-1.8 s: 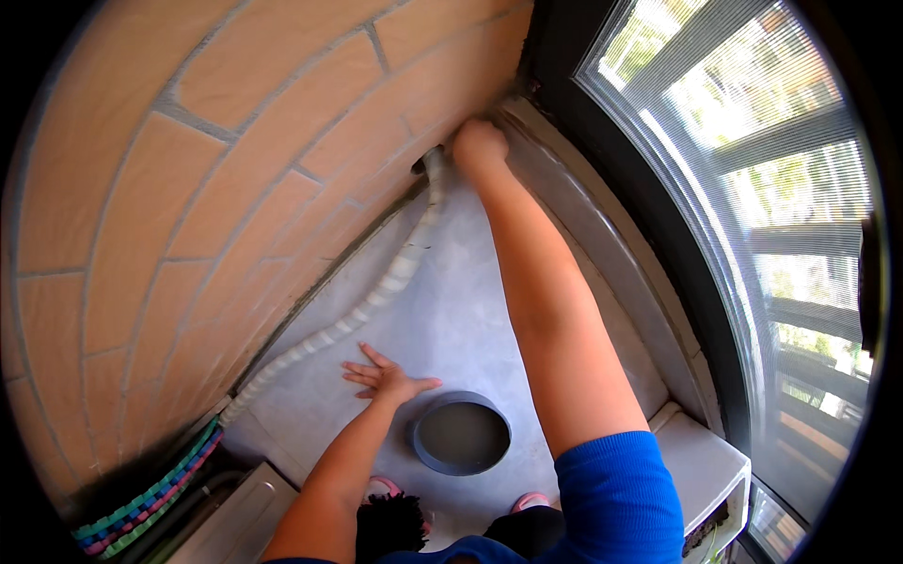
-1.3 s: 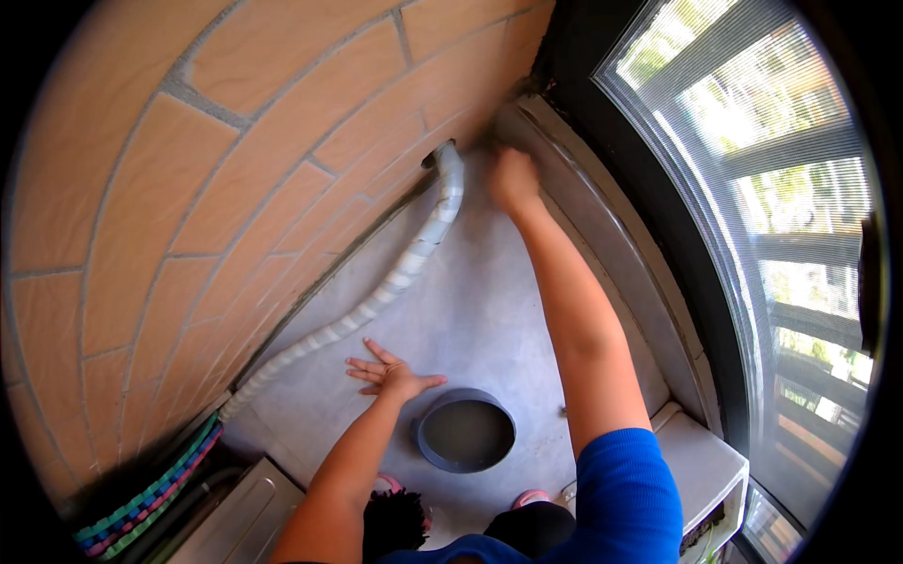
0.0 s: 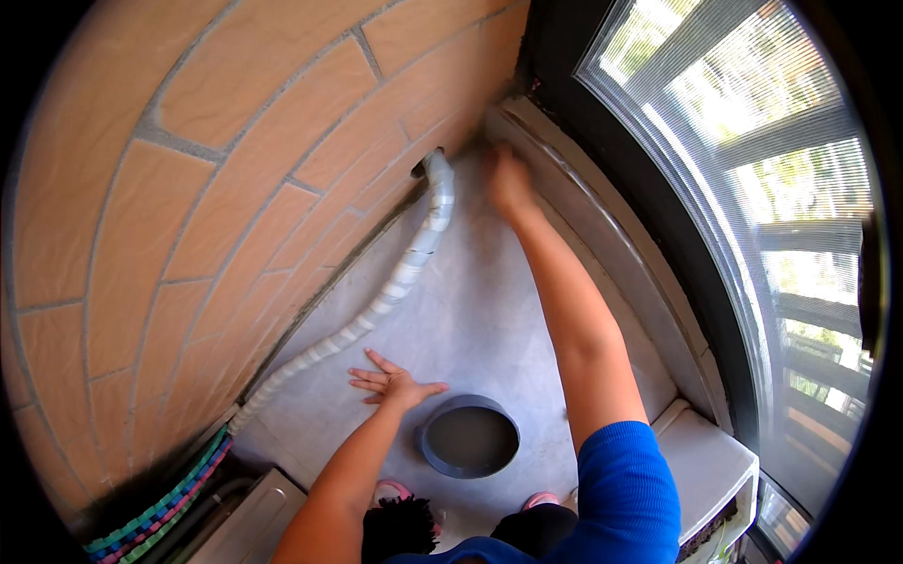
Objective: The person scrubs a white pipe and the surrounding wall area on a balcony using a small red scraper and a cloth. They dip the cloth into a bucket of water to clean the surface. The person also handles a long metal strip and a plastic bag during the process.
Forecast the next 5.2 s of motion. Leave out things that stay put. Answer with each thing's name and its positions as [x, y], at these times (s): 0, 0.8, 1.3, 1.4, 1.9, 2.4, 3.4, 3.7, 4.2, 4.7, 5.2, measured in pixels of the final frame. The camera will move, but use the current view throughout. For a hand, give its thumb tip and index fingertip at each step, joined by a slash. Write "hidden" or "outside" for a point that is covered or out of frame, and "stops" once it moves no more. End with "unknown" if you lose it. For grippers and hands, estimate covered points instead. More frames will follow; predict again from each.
small red-handled scraper brush: hidden hidden hidden hidden hidden [466, 191] [405, 232] [421, 219] [419, 215] [428, 212] [451, 199]
right hand: [487, 160]/[489, 155] [488, 162]/[489, 154] [489, 165]/[489, 155] [490, 168]/[490, 155] [488, 171]/[480, 158] [467, 194]/[458, 184] [432, 246]/[422, 237] [442, 233]/[436, 226] [447, 229]/[442, 223] [455, 220]/[449, 213] [471, 199]/[464, 187]

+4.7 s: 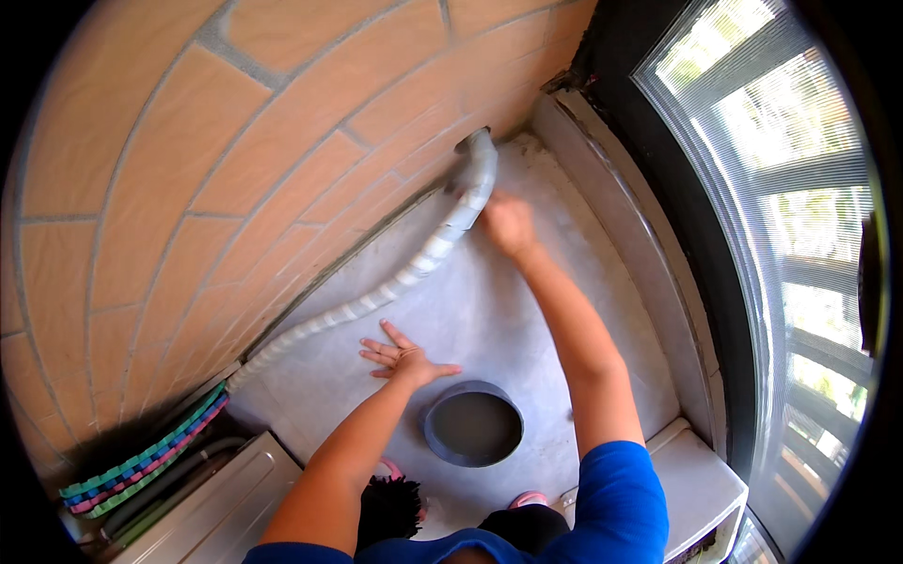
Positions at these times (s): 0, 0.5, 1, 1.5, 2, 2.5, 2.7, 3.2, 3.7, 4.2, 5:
small red-handled scraper brush: [463, 193] [487, 183] [512, 173] [529, 300] [482, 429] [475, 441] [485, 446] [636, 415] [529, 475] [618, 372] [659, 392]
right hand: [488, 205]/[484, 197] [507, 186]/[502, 174] [515, 180]/[516, 165] [539, 303]/[518, 306] [489, 438]/[490, 431] [490, 446]/[493, 444] [495, 451]/[492, 442] [630, 424]/[632, 423] [536, 486]/[548, 470] [608, 380]/[615, 376] [651, 391]/[646, 393]

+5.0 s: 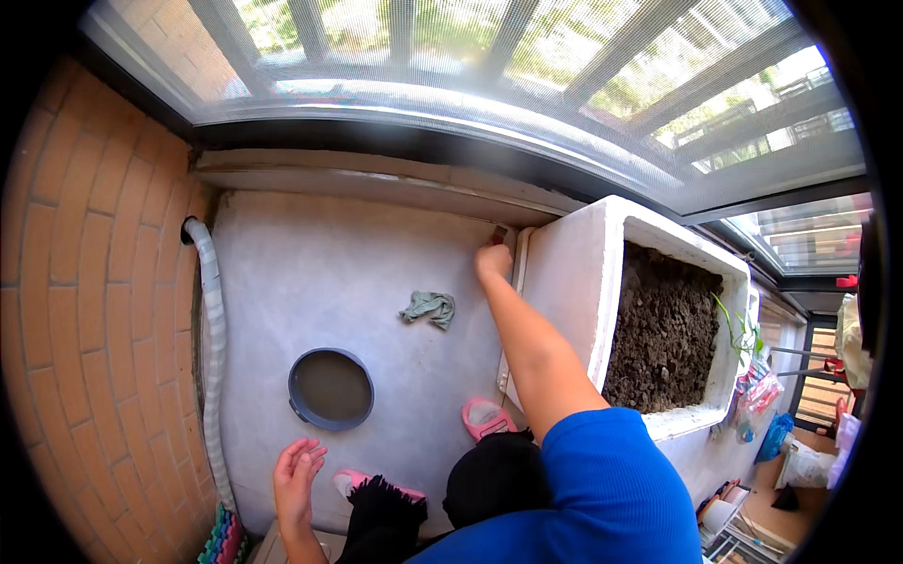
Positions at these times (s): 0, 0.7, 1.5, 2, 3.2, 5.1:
small red-handled scraper brush: [497, 237] [489, 233] [491, 237] [461, 232] [234, 499] hidden
left hand: [306, 453]/[307, 439] [313, 451]/[314, 438] [315, 449]/[317, 436] [322, 448]/[323, 435] [234, 513]/[239, 490] unknown
right hand: [486, 244]/[489, 249] [481, 235]/[485, 242] [482, 238]/[484, 242] [455, 235]/[459, 239] [256, 501]/[235, 489] [165, 430]/[167, 418]

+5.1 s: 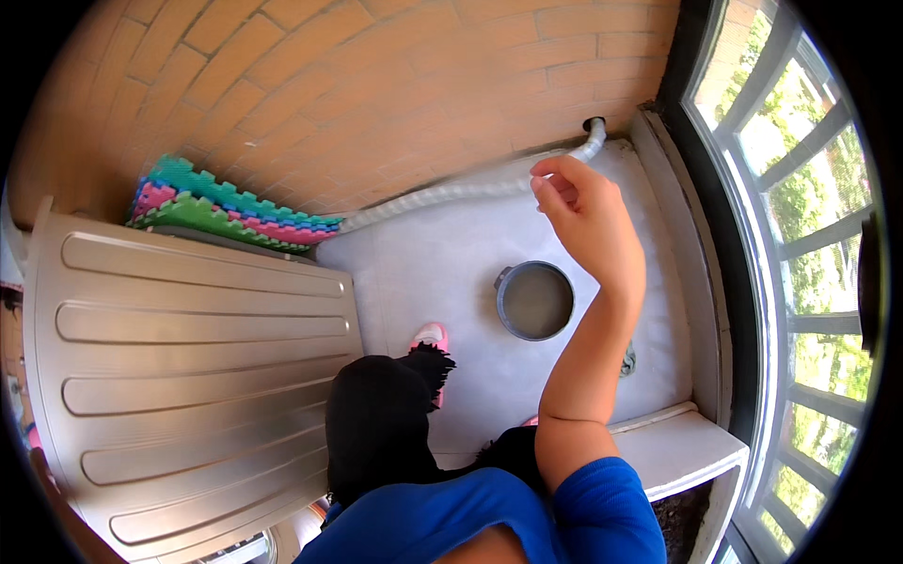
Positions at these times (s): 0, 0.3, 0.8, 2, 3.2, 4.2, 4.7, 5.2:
left hand: [100, 311]/[102, 321] [326, 205]/[346, 215] [466, 239]/[476, 253] [594, 297]/[597, 298] [577, 346]/[580, 346] [652, 511]/[662, 506] [655, 488]/[643, 493] [661, 486]/[642, 499]
right hand: [560, 181]/[559, 178] [639, 309]/[641, 306] [638, 361]/[649, 348] [719, 414]/[717, 417] [752, 499]/[756, 498] [658, 520]/[661, 513] [671, 522]/[689, 507] [652, 504]/[665, 500]

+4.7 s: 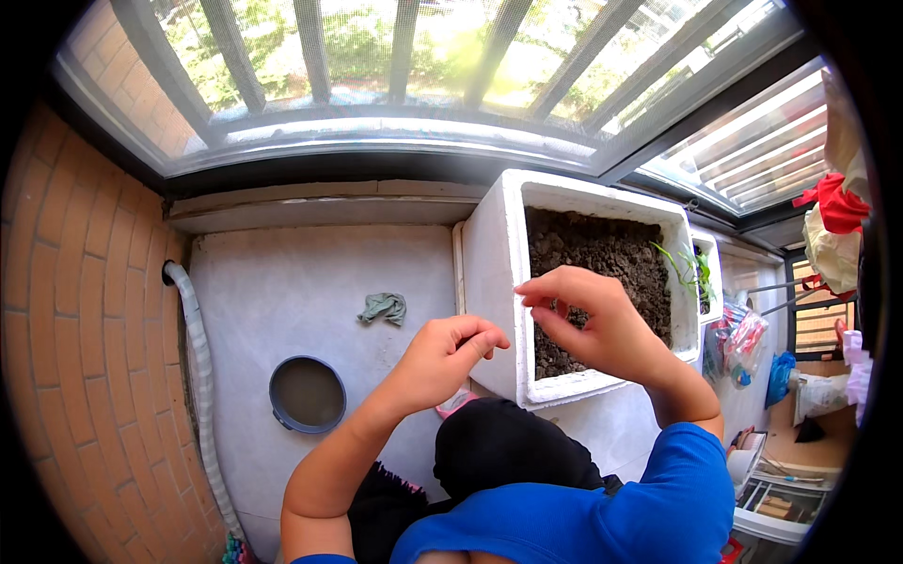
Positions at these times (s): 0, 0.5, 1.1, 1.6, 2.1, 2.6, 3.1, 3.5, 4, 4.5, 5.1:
gray-green cloth: [382, 309] [382, 309] [382, 309] [382, 309] [391, 302] [286, 358] [309, 397] [319, 370] [323, 405] [317, 398] [310, 390]
left hand: [495, 336]/[503, 344] [491, 331]/[505, 352] [447, 318]/[467, 315] [274, 370]/[280, 359] [287, 439]/[289, 431] [283, 383]/[279, 364] [283, 408]/[285, 398] [303, 426]/[297, 418] [304, 386]/[315, 379] [312, 389]/[324, 376] [314, 400]/[303, 391]
right hand: [541, 318]/[525, 294] [511, 345]/[508, 328] [594, 254]/[602, 250] [565, 260]/[555, 234] [389, 296]/[388, 290] [287, 351]/[281, 357] [310, 393]/[302, 376] [330, 385]/[321, 381] [311, 413]/[310, 405] [311, 385]/[310, 375] [306, 382]/[304, 375]

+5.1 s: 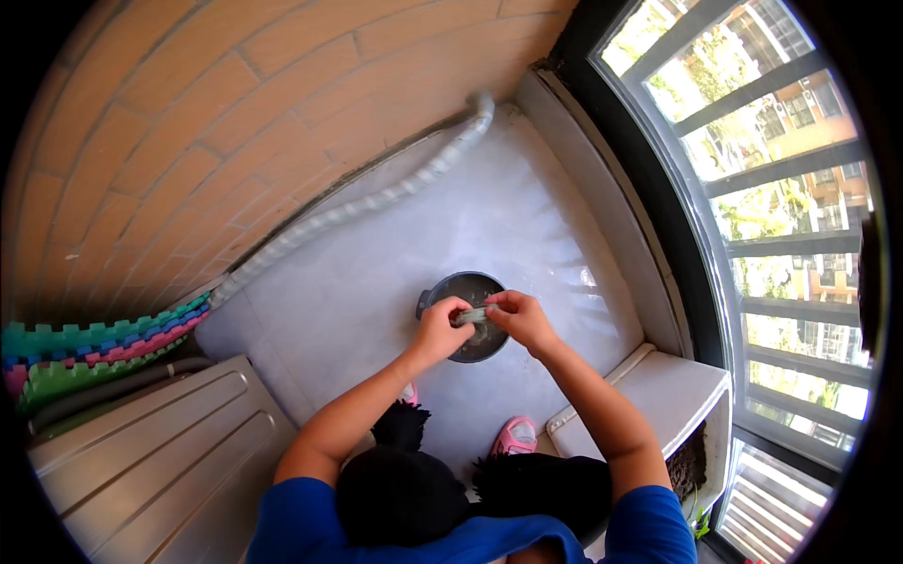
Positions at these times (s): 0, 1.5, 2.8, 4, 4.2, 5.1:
gray-green cloth: [474, 316] [479, 324] [373, 319] [267, 291] [270, 288] [269, 251]
left hand: [468, 326]/[468, 309] [491, 311]/[458, 321] [354, 310]/[369, 314] [278, 290]/[262, 285] [281, 288]/[262, 283] [311, 235]/[272, 244]
right hand: [488, 311]/[487, 303] [451, 346]/[459, 350] [385, 292]/[383, 300] [413, 327]/[409, 330] [412, 329]/[407, 333] [404, 326]/[399, 329]

